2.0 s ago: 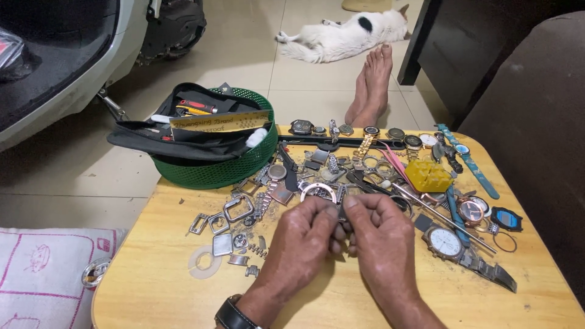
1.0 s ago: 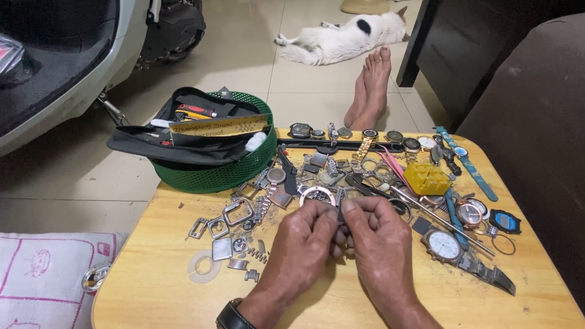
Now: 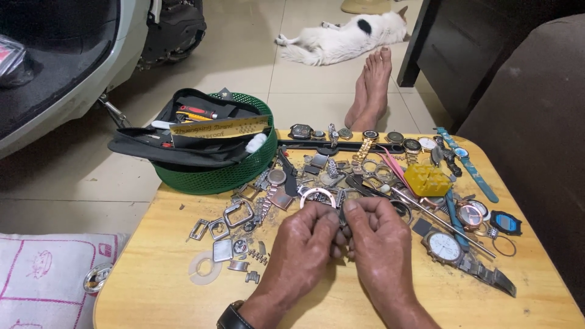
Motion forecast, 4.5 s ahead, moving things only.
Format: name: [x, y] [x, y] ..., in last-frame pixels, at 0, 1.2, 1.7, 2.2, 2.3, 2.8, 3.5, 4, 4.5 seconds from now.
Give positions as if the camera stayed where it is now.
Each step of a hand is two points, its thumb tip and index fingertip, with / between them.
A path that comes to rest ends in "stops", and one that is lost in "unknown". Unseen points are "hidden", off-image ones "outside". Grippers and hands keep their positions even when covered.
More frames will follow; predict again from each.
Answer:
right hand: [348, 210]/[345, 209] [342, 216]/[338, 215] [347, 216]/[343, 213] [349, 212]/[347, 208] [358, 207]/[356, 202] [351, 212]/[350, 204] [351, 211]/[346, 206] [342, 217]/[337, 216] [348, 211]/[344, 209]

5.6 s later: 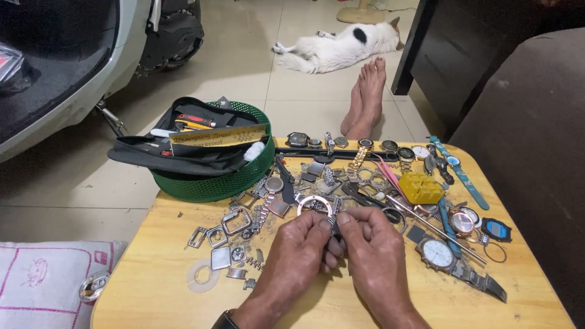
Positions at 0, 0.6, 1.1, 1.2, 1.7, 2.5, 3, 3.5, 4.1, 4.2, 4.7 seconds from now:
left hand: [330, 226]/[340, 238] [336, 236]/[349, 236] [338, 236]/[344, 235] [338, 237]/[346, 238] [334, 238]/[346, 240] [329, 228]/[337, 234] [330, 234]/[343, 238] [327, 229]/[339, 235] [328, 234]/[341, 240] [326, 230]/[338, 235] [332, 238]/[341, 238]

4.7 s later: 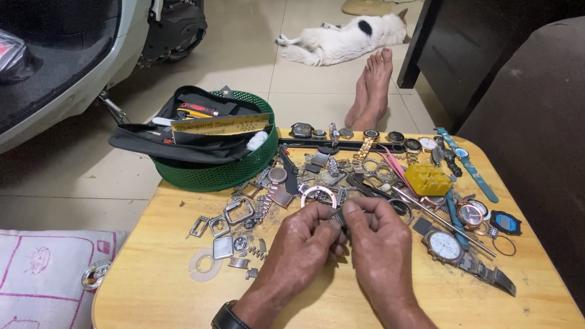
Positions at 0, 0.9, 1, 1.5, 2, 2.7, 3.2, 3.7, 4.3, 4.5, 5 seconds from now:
left hand: [336, 227]/[345, 228] [333, 221]/[346, 226] [331, 218]/[344, 223] [334, 222]/[347, 228] [333, 220]/[345, 228] [329, 214]/[343, 218] [335, 221]/[349, 223] [333, 214]/[346, 213] [339, 225]/[346, 221] [346, 230]/[347, 239] [331, 217]/[341, 230]

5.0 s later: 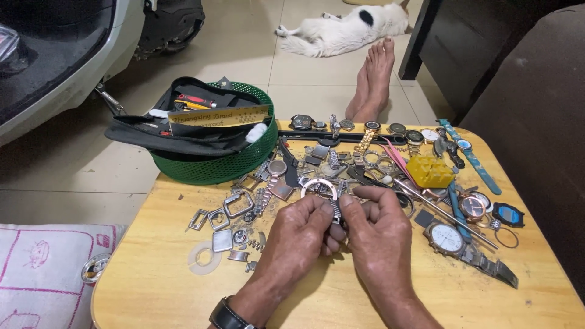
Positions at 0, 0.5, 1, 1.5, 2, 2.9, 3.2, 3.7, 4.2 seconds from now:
right hand: [346, 205]/[354, 191] [348, 203]/[353, 190] [345, 205]/[350, 191] [347, 206]/[347, 194] [342, 213]/[340, 203] stops

